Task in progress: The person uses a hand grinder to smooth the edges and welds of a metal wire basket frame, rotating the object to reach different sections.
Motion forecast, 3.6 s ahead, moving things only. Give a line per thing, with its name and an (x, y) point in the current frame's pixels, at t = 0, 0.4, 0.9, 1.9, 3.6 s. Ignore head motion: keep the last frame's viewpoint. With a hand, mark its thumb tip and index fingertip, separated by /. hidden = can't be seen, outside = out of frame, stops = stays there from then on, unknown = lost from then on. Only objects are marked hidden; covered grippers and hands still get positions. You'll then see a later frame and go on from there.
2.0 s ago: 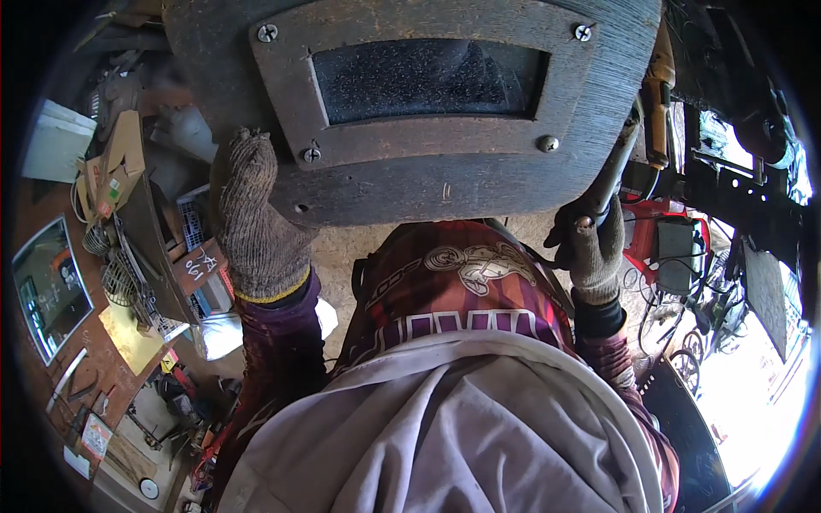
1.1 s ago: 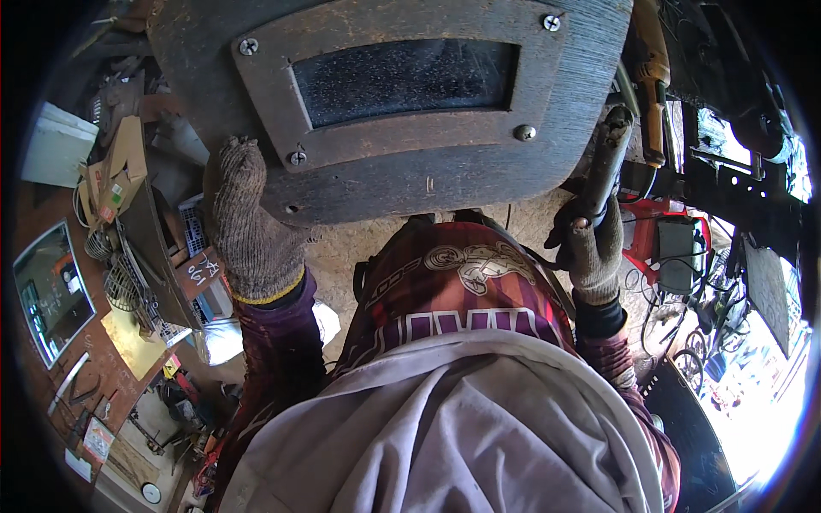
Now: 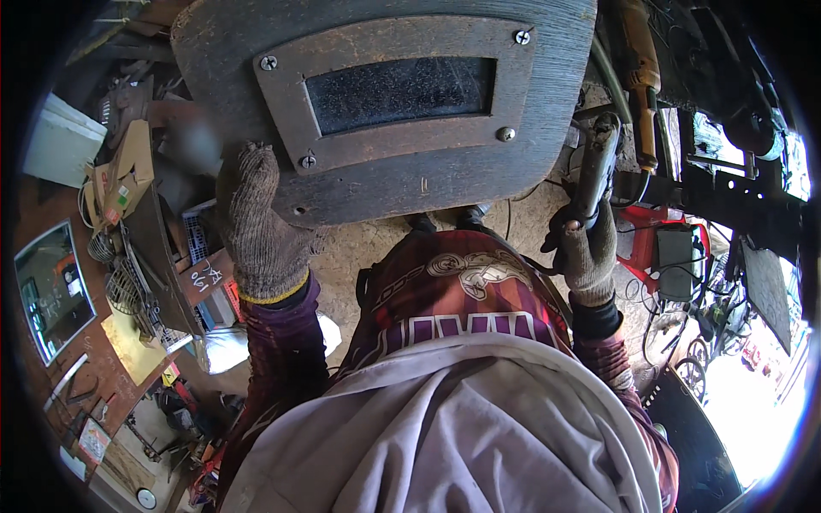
handheld welding shield: (390, 97) (359, 90) (199, 101) (371, 91) (351, 81)
left hand: (251, 174)/(246, 147) (220, 165)/(232, 131) (200, 177)/(122, 188) (217, 180)/(228, 137) (288, 174)/(238, 158)
right hand: (574, 221)/(574, 193) (572, 220)/(574, 192) (567, 219)/(568, 193) (576, 223)/(578, 192) (557, 232)/(576, 203)

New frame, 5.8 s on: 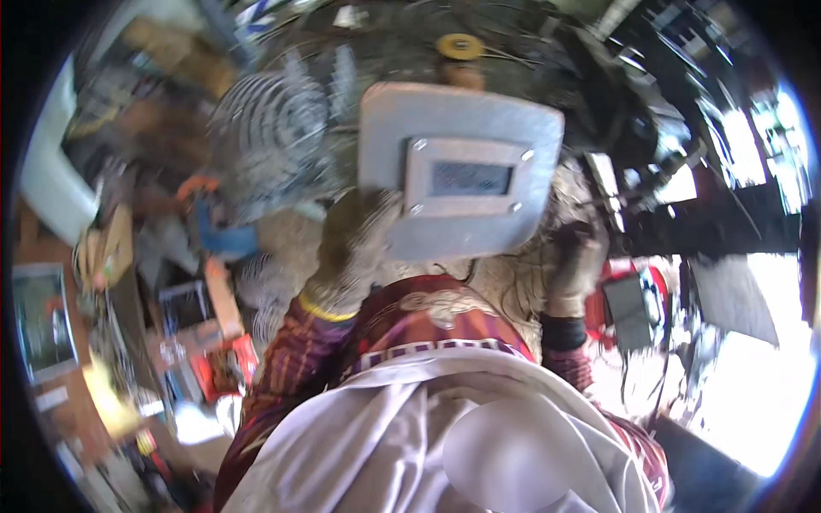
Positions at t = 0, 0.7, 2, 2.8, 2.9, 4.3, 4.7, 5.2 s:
handheld welding shield: (459, 172) (559, 87) (540, 97) stops
welding electrode holder: (600, 212) (664, 173) stops
orange angle grinder: (464, 73) (464, 73) (429, 115) (454, 202) (470, 215) (489, 276) (457, 285) (279, 312)
left hand: (401, 215)/(388, 196) (354, 271)/(358, 249) (300, 252)/(308, 236) (486, 259)/(490, 208) (486, 271)/(490, 212) (489, 279)/(480, 241) (472, 333)/(485, 261) (193, 221)/(199, 209)
right hand: (589, 240)/(582, 222) (579, 119)/(592, 113) (487, 193)/(488, 201) (454, 322)/(462, 269) (447, 334)/(456, 281) (479, 322)/(488, 234) (469, 280)/(497, 232) (382, 326)/(414, 296)

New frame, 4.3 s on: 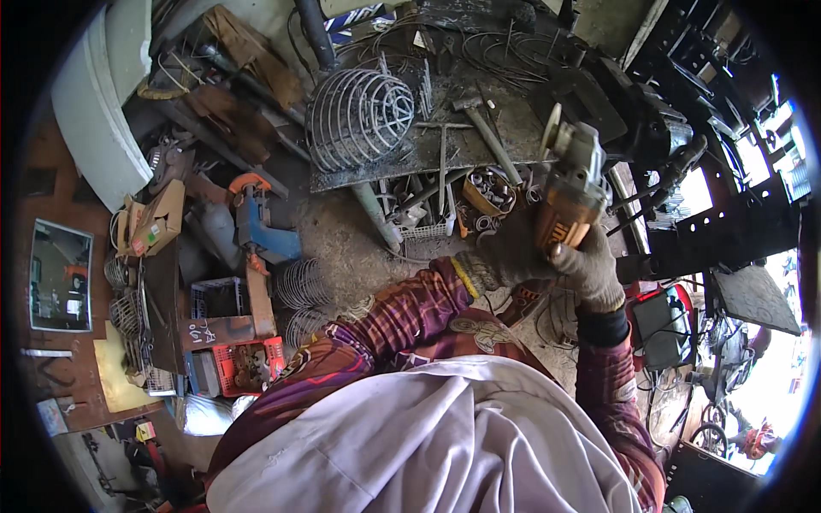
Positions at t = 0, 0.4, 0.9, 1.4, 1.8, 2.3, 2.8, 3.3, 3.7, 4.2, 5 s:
orange angle grinder: (570, 199) (574, 209) (500, 265) (448, 268) (445, 264) (411, 253) (397, 246) (394, 238) (395, 254) (368, 249) (358, 244)
metal wire basket frame: (361, 119) (361, 119) (361, 119) (363, 125) (367, 115) (348, 141) (338, 150) (336, 150) (329, 151) (329, 154) (325, 157)
left hand: (550, 253)/(548, 209) (542, 287)/(550, 229) (300, 163)/(305, 157) (348, 83)/(355, 82) (324, 67)/(340, 72) (301, 125)/(326, 124) (293, 146)/(317, 143) (294, 151)/(315, 155) (286, 140)/(303, 145) (289, 143)/(307, 150) (283, 152)/(305, 161)
right hand: (558, 251)/(555, 203) (543, 234)/(561, 202) (464, 277)/(493, 253) (408, 291)/(444, 270) (403, 287)/(443, 263) (381, 278)/(420, 253) (372, 278)/(409, 257) (371, 275)/(398, 250) (368, 282)/(404, 251) (349, 278)/(384, 247) (343, 277)/(379, 241)

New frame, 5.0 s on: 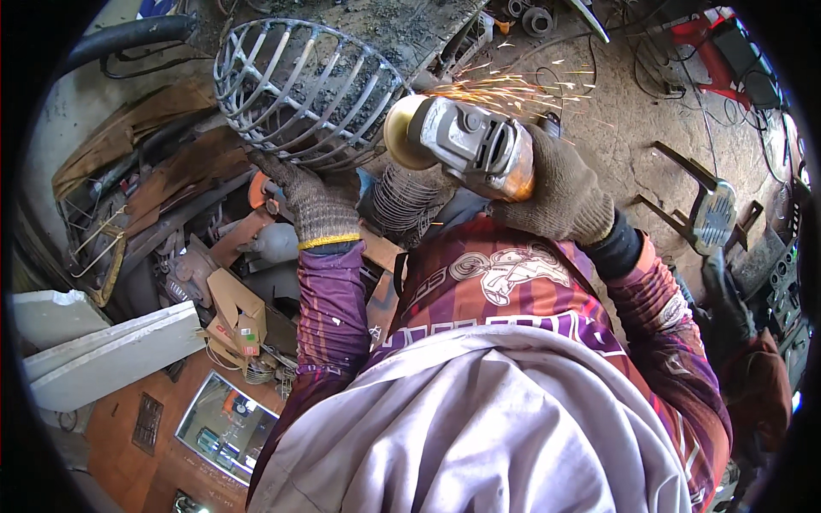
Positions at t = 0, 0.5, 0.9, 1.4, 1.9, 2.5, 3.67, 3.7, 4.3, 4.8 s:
orange angle grinder: (475, 149) (475, 155) (480, 139) (480, 148) (495, 144) (489, 137) (486, 136) (487, 135) (489, 142) (477, 143)
left hand: (259, 148)/(294, 123) (258, 150)/(297, 125) (256, 147)/(292, 121) (254, 142)/(285, 122) (248, 138)/(281, 115) (243, 143)/(276, 117) (249, 141)/(281, 119) (249, 140)/(280, 118) (248, 141)/(279, 117) (270, 153)/(303, 132)
right hand: (501, 210)/(504, 126) (503, 212)/(504, 138) (500, 207)/(509, 127) (501, 208)/(508, 131) (512, 208)/(523, 139) (508, 200)/(515, 123) (507, 199)/(514, 124) (507, 198)/(514, 123) (509, 203)/(515, 126) (499, 208)/(504, 119)

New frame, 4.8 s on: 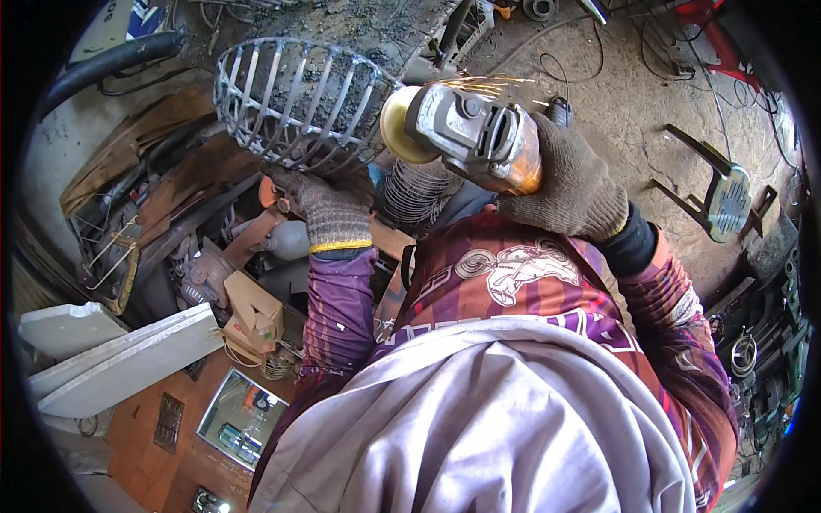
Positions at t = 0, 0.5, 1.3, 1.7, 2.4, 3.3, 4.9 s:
orange angle grinder: (480, 139) (475, 134) (482, 143) (492, 152) (491, 149) (486, 156) (485, 156)
metal wire basket frame: (305, 105) (302, 108) (308, 106) (304, 101) hidden hidden (306, 89)
left hand: (271, 160)/(303, 136) (269, 158)/(319, 116) (267, 160)/(293, 157) (254, 182)/(269, 136) unknown
right hand: (506, 206)/(506, 112) (501, 207)/(505, 113) (519, 206)/(518, 117) (527, 219)/(521, 127) (526, 213)/(524, 126) (520, 219)/(513, 141) (513, 214)/(519, 139)

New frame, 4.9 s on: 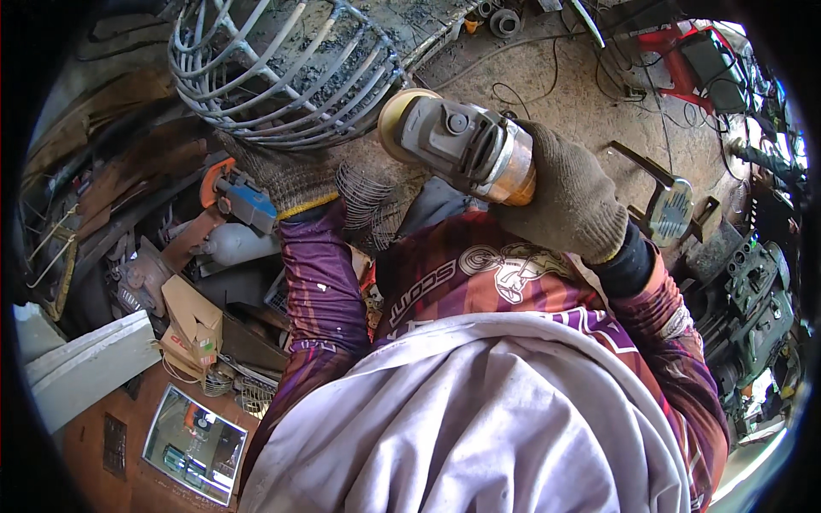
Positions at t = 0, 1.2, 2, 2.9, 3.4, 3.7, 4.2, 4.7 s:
orange angle grinder: (472, 149) (471, 143) (471, 134) (484, 137) (481, 144) (491, 136) (487, 133) (483, 119)
metal wire basket frame: (287, 67) (296, 70) (284, 71) (279, 77) (284, 70) (289, 76) (295, 85) (299, 82)
left hand: (228, 138)/(245, 92) (237, 148)/(253, 106) (224, 144)/(252, 106) (229, 131)/(256, 100) (205, 141)/(238, 110) (198, 147)/(225, 109) (190, 139)/(214, 114) (195, 137)/(216, 113)
right hand: (495, 206)/(506, 136) (501, 208)/(508, 123) (488, 199)/(497, 121) (501, 199)/(513, 123) (509, 204)/(512, 122) (517, 198)/(518, 120) (517, 197)/(511, 118) (536, 196)/(495, 106)

